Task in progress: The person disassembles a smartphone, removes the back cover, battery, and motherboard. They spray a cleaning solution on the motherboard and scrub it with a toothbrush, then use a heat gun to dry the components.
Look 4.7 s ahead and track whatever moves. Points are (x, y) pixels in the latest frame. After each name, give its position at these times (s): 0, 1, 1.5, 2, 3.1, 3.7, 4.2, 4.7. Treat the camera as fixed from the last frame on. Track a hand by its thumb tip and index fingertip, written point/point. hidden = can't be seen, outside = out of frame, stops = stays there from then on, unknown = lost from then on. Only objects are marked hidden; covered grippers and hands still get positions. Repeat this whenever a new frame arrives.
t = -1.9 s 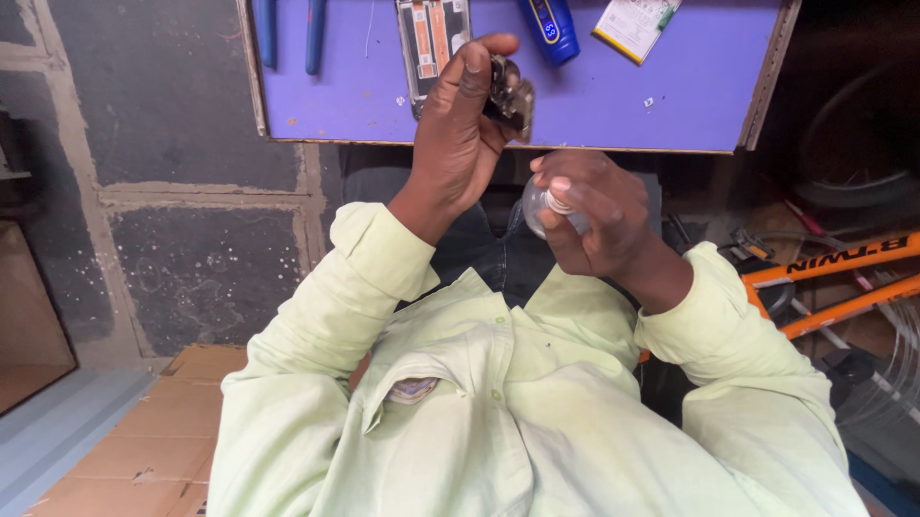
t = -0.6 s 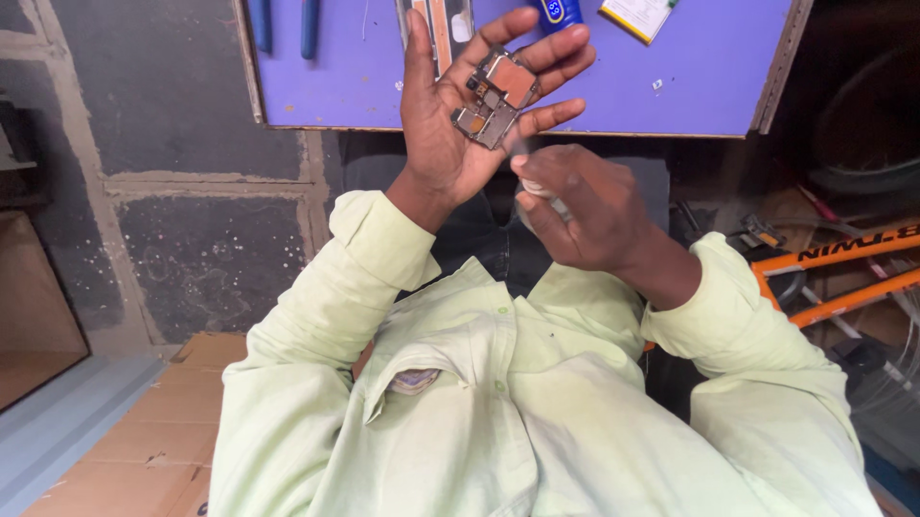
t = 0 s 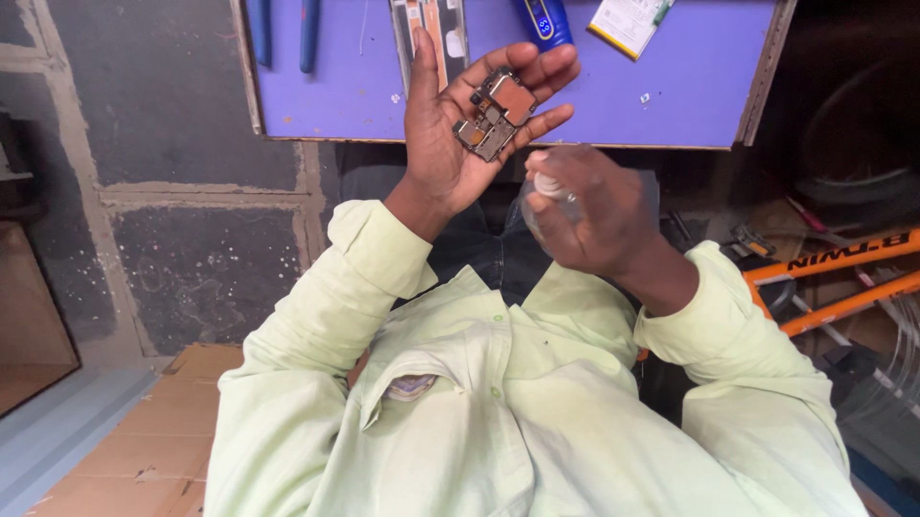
smartphone motherboard: (494, 115) (455, 122) (446, 143) (415, 130) (443, 126) (443, 136) (427, 133) (417, 132)
clear spray bottle: (551, 203) outside stops
teal and yellow toothbrush: hidden hidden hidden hidden (491, 142) (466, 159) (484, 142) (453, 164)
left hand: (406, 43)/(528, 59) (397, 66)/(481, 69) (388, 78)/(471, 78) (346, 68)/(436, 63) (361, 70)/(461, 56) (356, 82)/(463, 64) (331, 82)/(433, 65) (334, 88)/(434, 79)

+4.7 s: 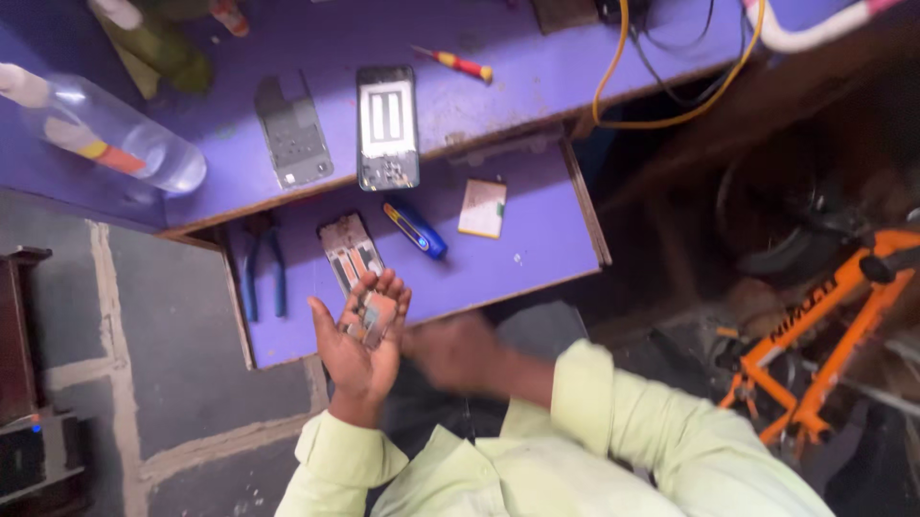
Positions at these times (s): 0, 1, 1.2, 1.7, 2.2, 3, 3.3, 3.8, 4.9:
teal and yellow toothbrush: (391, 330) (385, 324) (388, 316) (387, 333) (399, 329) (410, 301) (409, 307) (399, 322) (408, 321)
left hand: (311, 307)/(373, 283) (308, 300)/(380, 258) (307, 307)/(383, 262) (311, 305)/(389, 261) (316, 301)/(380, 263) (313, 302)/(372, 261) (308, 305)/(367, 261) (312, 306)/(373, 262) (318, 305)/(388, 260)
right hand: (413, 355)/(400, 345) (398, 346)/(390, 305) (398, 346)/(391, 309) (397, 349)/(385, 312) (413, 355)/(399, 317) (412, 332)/(393, 309) (425, 334)/(412, 324) (416, 342)/(390, 328) (420, 356)/(401, 336)

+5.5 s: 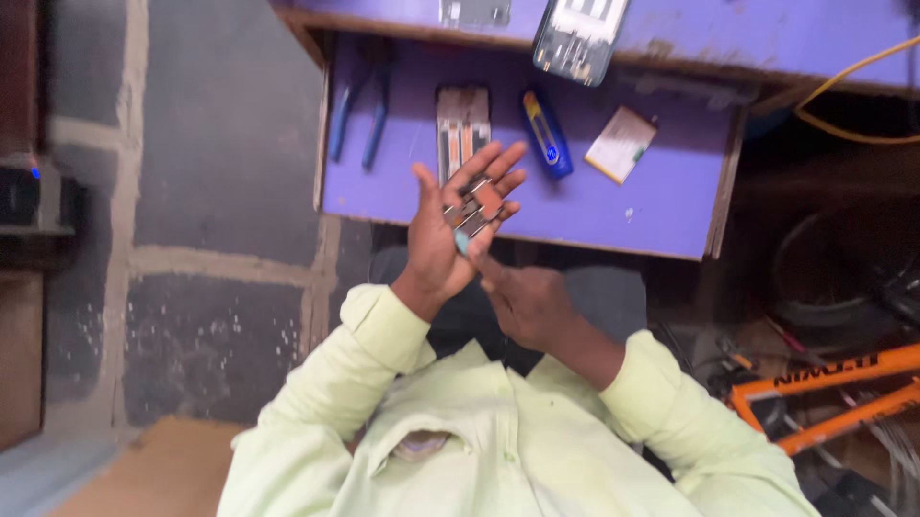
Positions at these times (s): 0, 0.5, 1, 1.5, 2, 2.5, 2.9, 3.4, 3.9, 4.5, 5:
smartphone motherboard: (473, 207) (457, 200) (486, 223) (418, 188) (518, 219) (512, 217) (492, 211) (467, 195) (472, 195) (471, 203) (486, 205)
teal and yellow toothbrush: (473, 260) (511, 214) (513, 201) (530, 225) (570, 235) (566, 233) (556, 218) (525, 233) (516, 212) (476, 258) (530, 221)
left hand: (415, 166)/(502, 145) (387, 163)/(483, 141) (420, 174)/(515, 165) (351, 151)/(438, 130) (496, 210)/(502, 171) (511, 214)/(513, 190) (463, 182)/(509, 165) (414, 165)/(493, 152) (426, 170)/(489, 154) (425, 174)/(489, 154) (449, 175)/(502, 157)
right hand: (486, 277)/(476, 240) (501, 256)/(493, 234) (516, 226)/(514, 183) (512, 251)/(531, 203) (537, 230)/(529, 227) (542, 228)/(531, 224) (549, 227)/(538, 205) (519, 243)/(533, 203) (502, 242)/(493, 218) (507, 246)/(500, 236) (526, 236)/(530, 198)

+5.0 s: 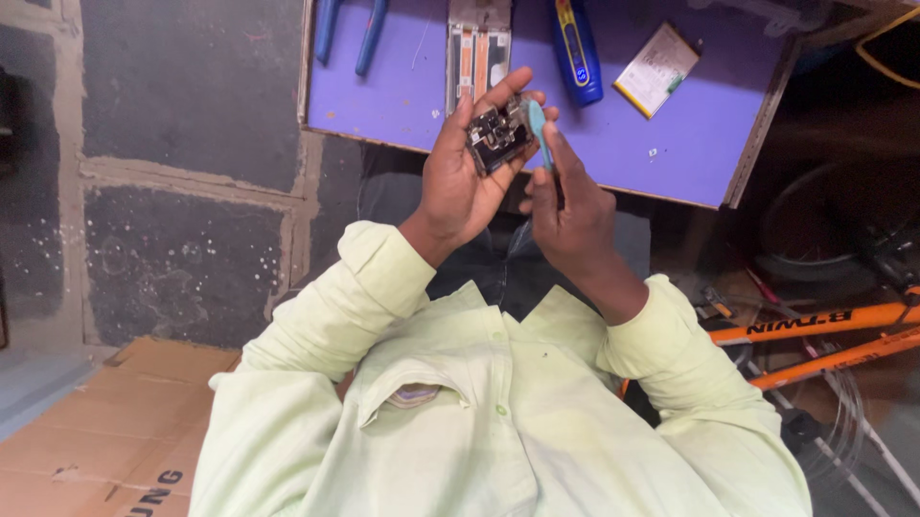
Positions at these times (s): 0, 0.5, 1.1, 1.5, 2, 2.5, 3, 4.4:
smartphone motherboard: (499, 135) (502, 139) (510, 139) (488, 134) (504, 143) (488, 132) (473, 124) (478, 138)
teal and yellow toothbrush: (548, 158) (495, 179) (504, 155) (477, 200) (531, 140) (528, 157) (538, 157) (533, 174)
left hand: (457, 94)/(523, 76) (461, 93)/(536, 80) (450, 95)/(541, 89) (431, 84)/(524, 72) (468, 91)/(522, 78) (455, 83)/(516, 69) (404, 69)/(497, 56) (452, 98)/(510, 79)
right hand: (540, 176)/(550, 131) (507, 188)/(506, 147) (499, 197)/(492, 157) (490, 208)/(487, 190) (533, 163)/(534, 119) (535, 163)/(533, 115) (532, 185)/(538, 142) (521, 201)/(527, 154)

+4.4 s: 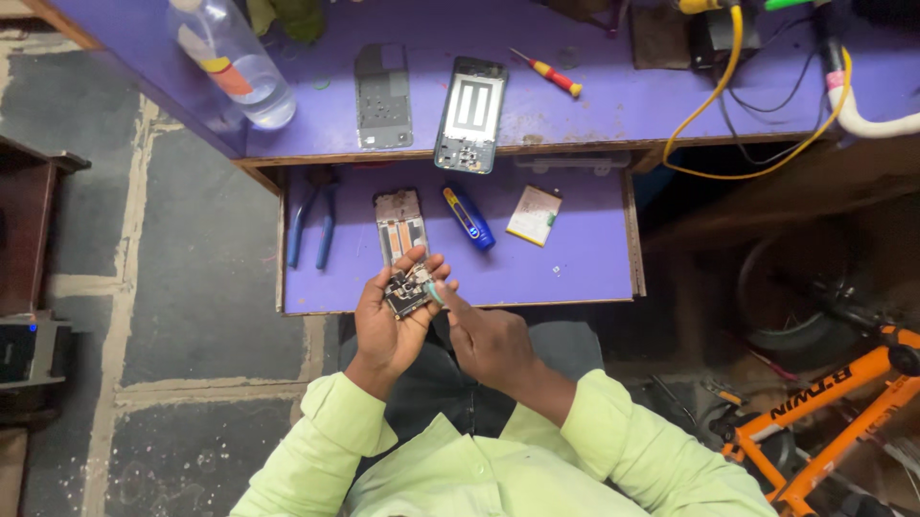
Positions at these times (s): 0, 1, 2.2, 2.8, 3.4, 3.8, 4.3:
teal and yellow toothbrush: (446, 304) (418, 340) (418, 322) (436, 292) (436, 299) (407, 327) (451, 279)
right hand: (445, 325)/(435, 292) (430, 346)/(413, 308) (439, 331)/(425, 303) (432, 333)/(431, 312) (446, 327)/(436, 306) (439, 333)/(426, 311) (466, 295)/(460, 267)

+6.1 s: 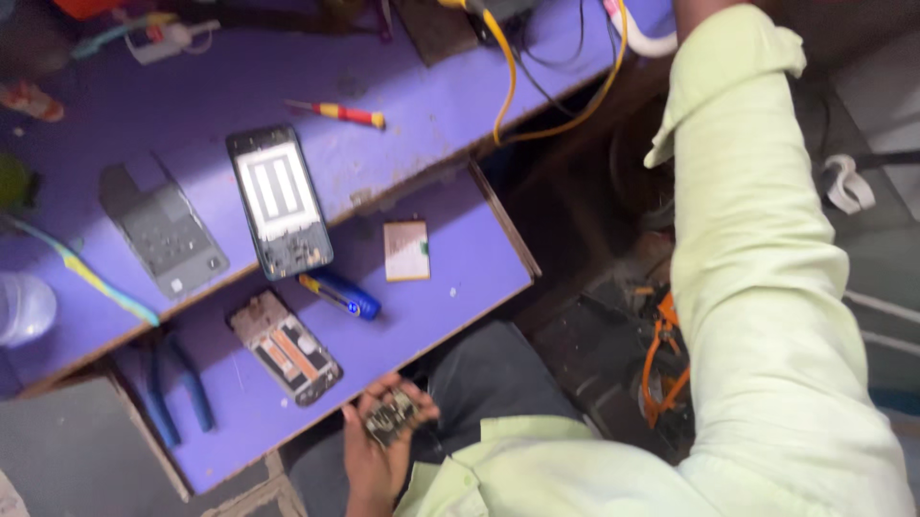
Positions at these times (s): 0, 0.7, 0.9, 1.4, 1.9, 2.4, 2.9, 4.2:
smartphone motherboard: (391, 415) (396, 395) (395, 400) (396, 409) (385, 422) (383, 440) (348, 446) (359, 389)
yellow heat gun: outside outside outside outside outside (736, 84) (790, 345) outside
left hand: (340, 407)/(395, 378) (348, 382)/(407, 356) (346, 389)/(405, 361) (347, 396)/(408, 371) (327, 418)/(391, 380) (322, 439)/(388, 394) (285, 452)/(344, 407) (315, 405)/(346, 364)
right hand: outside/(728, 1) outside outside outside outside (742, 7)/outside (676, 250)/(690, 218) (587, 458)/(570, 420)

